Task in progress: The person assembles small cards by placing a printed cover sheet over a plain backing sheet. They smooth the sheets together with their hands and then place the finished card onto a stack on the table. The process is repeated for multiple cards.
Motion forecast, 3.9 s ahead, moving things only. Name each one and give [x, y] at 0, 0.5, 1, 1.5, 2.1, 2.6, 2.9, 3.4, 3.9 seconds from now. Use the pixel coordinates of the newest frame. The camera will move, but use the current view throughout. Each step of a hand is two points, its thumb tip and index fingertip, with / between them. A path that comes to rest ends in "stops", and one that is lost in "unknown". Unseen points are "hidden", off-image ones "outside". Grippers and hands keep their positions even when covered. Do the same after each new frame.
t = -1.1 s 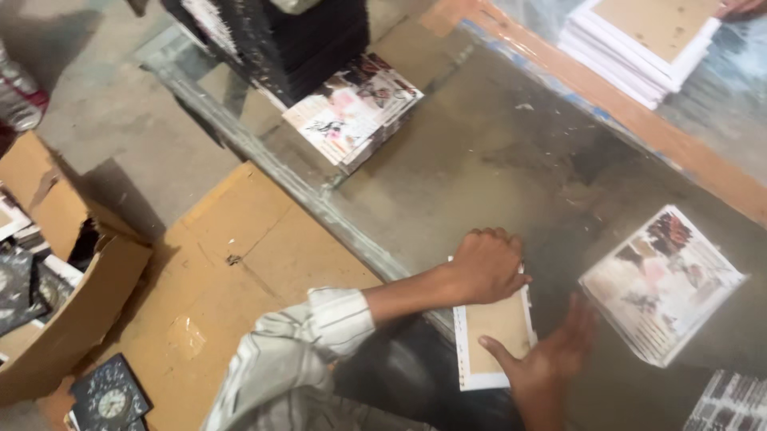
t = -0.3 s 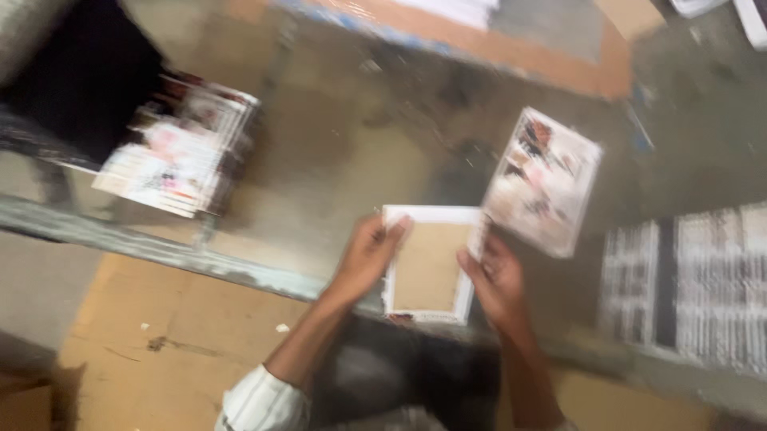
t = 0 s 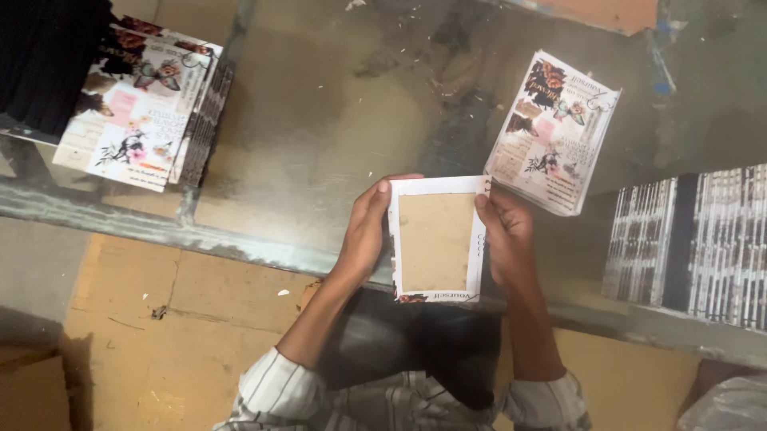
brown backing card with white printed border: [436, 239] [415, 253] [412, 250] [402, 271] [405, 266] [401, 269] [398, 262] [402, 268] [332, 153]
left hand: [384, 188]/[415, 192] [386, 195]/[409, 195] [393, 216]/[405, 208] [390, 260]/[401, 211] [401, 196]/[415, 187] [437, 180]/[445, 165] [484, 166]/[505, 136] [434, 200]/[420, 174] [261, 146]/[271, 142]
right hand: [480, 201]/[464, 196] [463, 201]/[455, 202] [457, 225]/[455, 206] [432, 233]/[437, 221] [415, 267]/[416, 215] [415, 268]/[441, 218] [411, 262]/[484, 202] [398, 306]/[470, 229] [429, 280]/[506, 256]

